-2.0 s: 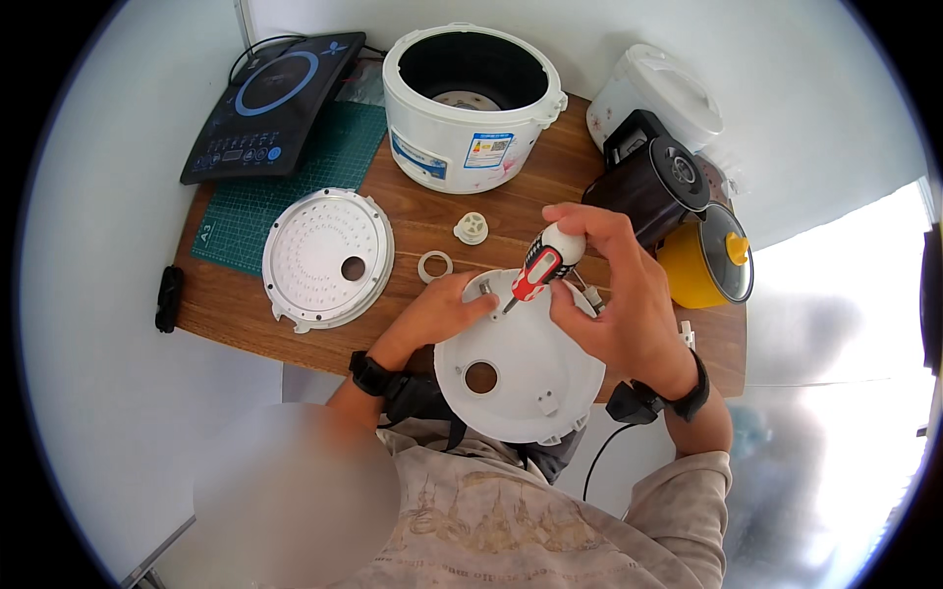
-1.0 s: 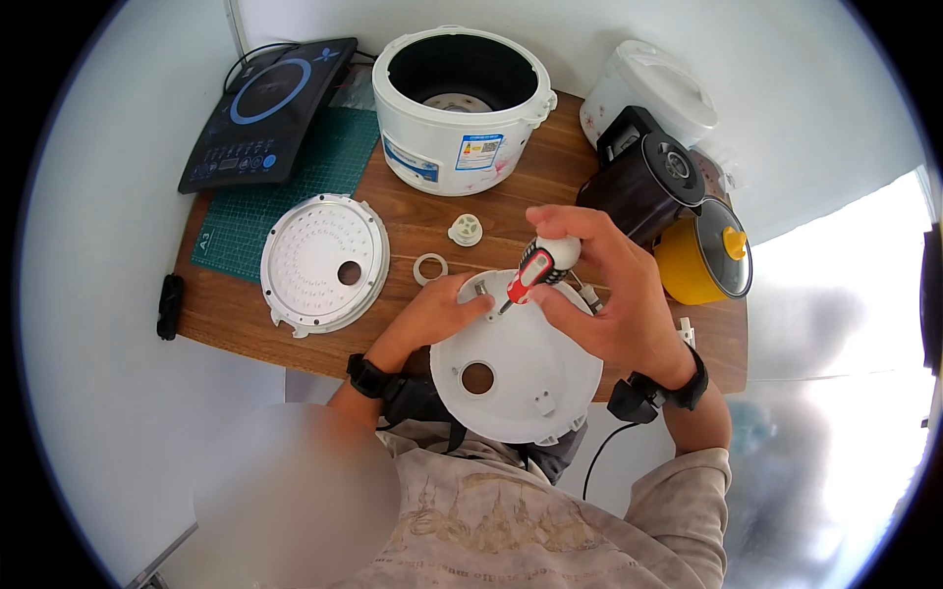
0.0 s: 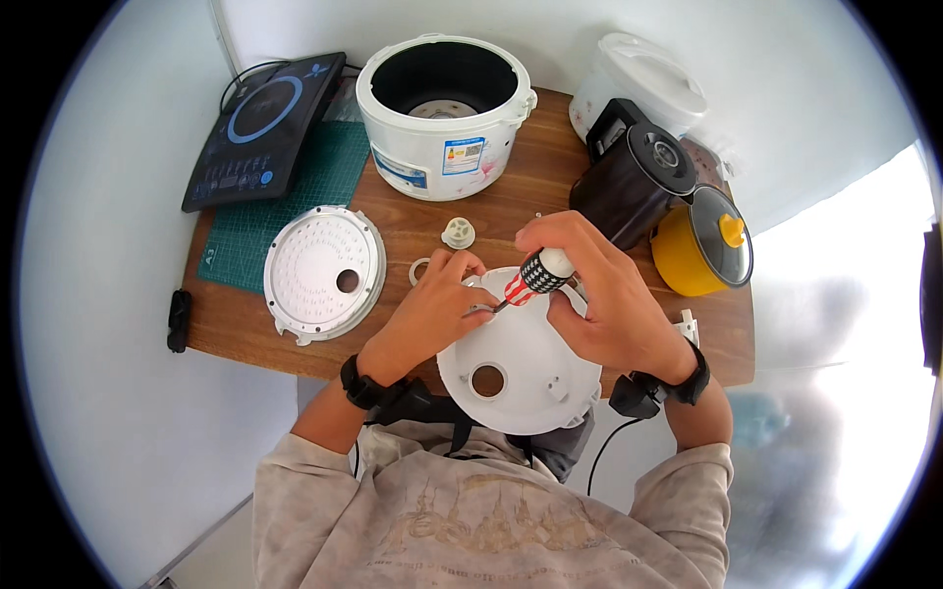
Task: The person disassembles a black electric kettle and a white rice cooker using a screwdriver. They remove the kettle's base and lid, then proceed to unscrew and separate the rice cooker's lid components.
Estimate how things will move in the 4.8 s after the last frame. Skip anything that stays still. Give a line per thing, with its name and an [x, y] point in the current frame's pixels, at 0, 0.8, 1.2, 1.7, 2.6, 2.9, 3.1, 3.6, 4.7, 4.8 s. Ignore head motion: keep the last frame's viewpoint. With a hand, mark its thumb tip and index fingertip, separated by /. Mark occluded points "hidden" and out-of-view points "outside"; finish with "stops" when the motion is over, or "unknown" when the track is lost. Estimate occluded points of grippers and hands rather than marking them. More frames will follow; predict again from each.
stars-and-stripes screwdriver: [533, 278] [536, 277] [543, 295] [593, 263] [643, 265] [642, 277] [642, 278] [643, 290] [583, 291] [573, 291]
left hand: [485, 319]/[491, 306] [490, 320]/[494, 307] [494, 318]/[495, 303] [491, 302]/[498, 284] [413, 247]/[412, 242] [416, 239]/[414, 235] [415, 239]/[414, 235] [416, 279]/[406, 275] [465, 347]/[480, 332] [466, 349]/[481, 332]
right hand: [562, 291]/[530, 251] [541, 303]/[521, 232] [550, 319]/[530, 251] [583, 282]/[605, 230] [646, 272]/[681, 230] [641, 285]/[673, 243] [641, 286]/[673, 244] [641, 297]/[670, 258] [572, 287]/[569, 281] [554, 293]/[552, 278]

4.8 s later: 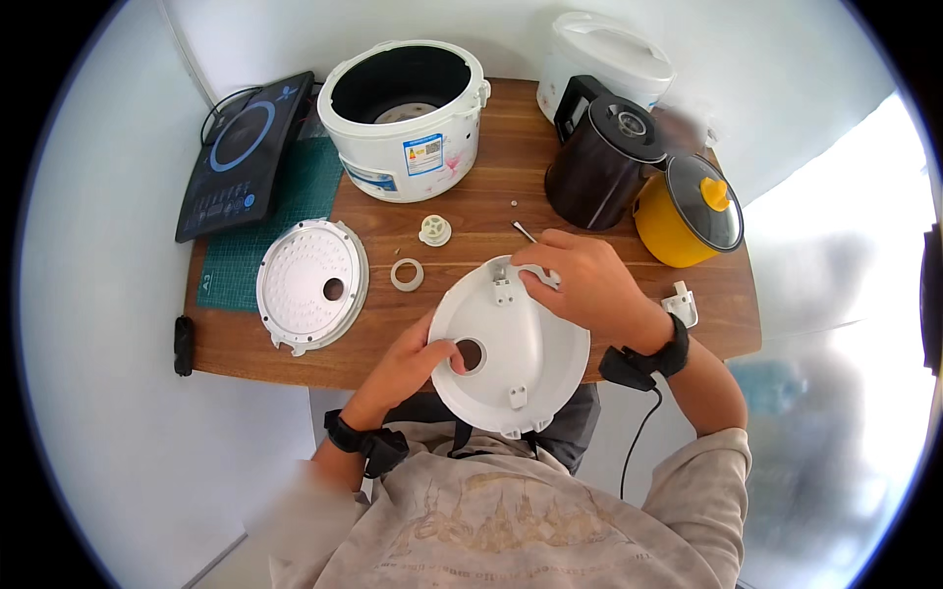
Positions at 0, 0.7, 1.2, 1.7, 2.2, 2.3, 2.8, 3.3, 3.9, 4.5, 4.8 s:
stars-and-stripes screwdriver: [550, 275] hidden hidden [550, 260] [635, 288] [639, 293] [620, 307] [629, 314] [651, 324] [591, 314] [584, 318]
white rice cooker outer lid: [508, 345] [510, 354] [508, 347] [507, 348] [498, 307] [492, 292] [483, 281] [499, 292] stops
left hand: [452, 345]/[467, 326] [453, 350]/[470, 316] [449, 348]/[467, 320] [447, 347]/[460, 315] [427, 313]/[441, 281] [423, 306]/[436, 278] [419, 297]/[431, 294] [436, 300]/[452, 296] [430, 287]/[442, 281] [438, 290]/[447, 283] [439, 293]/[447, 280]
right hand: [530, 279]/[526, 264] [520, 282]/[526, 271] [522, 269]/[521, 259] [532, 269]/[534, 260] [607, 239]/[613, 231] [619, 242]/[627, 237] [601, 261]/[608, 254] [609, 274]/[617, 267] [651, 272]/[651, 264] [617, 274]/[624, 268] [604, 275]/[611, 269]

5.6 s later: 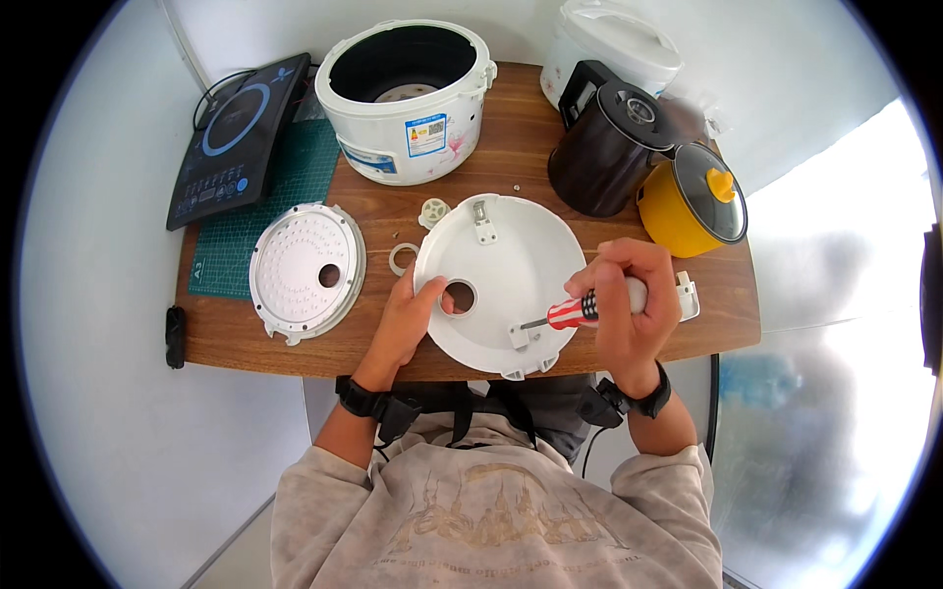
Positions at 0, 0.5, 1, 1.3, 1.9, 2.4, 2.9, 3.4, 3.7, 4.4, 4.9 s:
stars-and-stripes screwdriver: [585, 309] [564, 345] [567, 322] [565, 309] [575, 311] [563, 311] [571, 304] [571, 303] [562, 310] [568, 297] [568, 306]
right hand: [596, 267]/[599, 257] [545, 361]/[586, 347] [558, 348]/[579, 301] [563, 309]/[598, 278] [580, 331]/[598, 293] [566, 335]/[583, 287] [575, 324]/[596, 285] [577, 314]/[590, 268] [561, 330]/[570, 282] [580, 316]/[585, 273] [583, 329]/[574, 281]

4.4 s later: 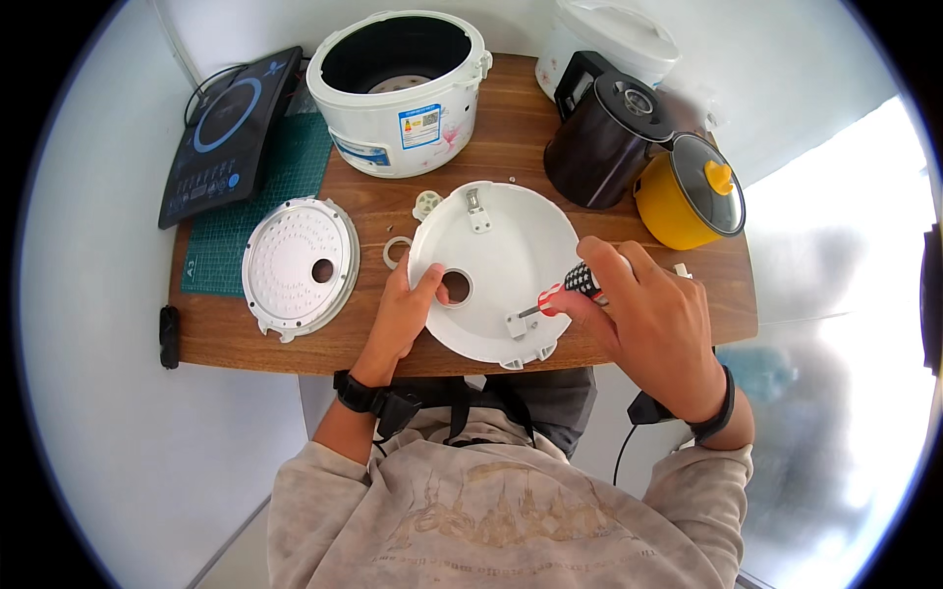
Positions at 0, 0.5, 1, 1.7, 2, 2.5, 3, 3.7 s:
stars-and-stripes screwdriver: [569, 289] [569, 298] [580, 285] [595, 291] [612, 283] [624, 255] [621, 245] [619, 246]
small metal screw: [517, 317] [517, 316] [519, 317] [530, 320] [553, 308] [549, 293] [528, 284] [503, 282]
left hand: [439, 265]/[445, 256] [439, 265]/[444, 257] [439, 265]/[445, 255] [438, 264]/[444, 257] [439, 265]/[444, 257] [436, 264]/[442, 255] [430, 261]/[428, 244] [494, 291]/[492, 277]
right hand: [581, 308]/[586, 264] [584, 322]/[575, 272] [587, 300]/[588, 253] [600, 301]/[607, 257] [616, 289]/[629, 251] [631, 236]/[656, 217] [635, 221]/[652, 208] [645, 224]/[661, 205]

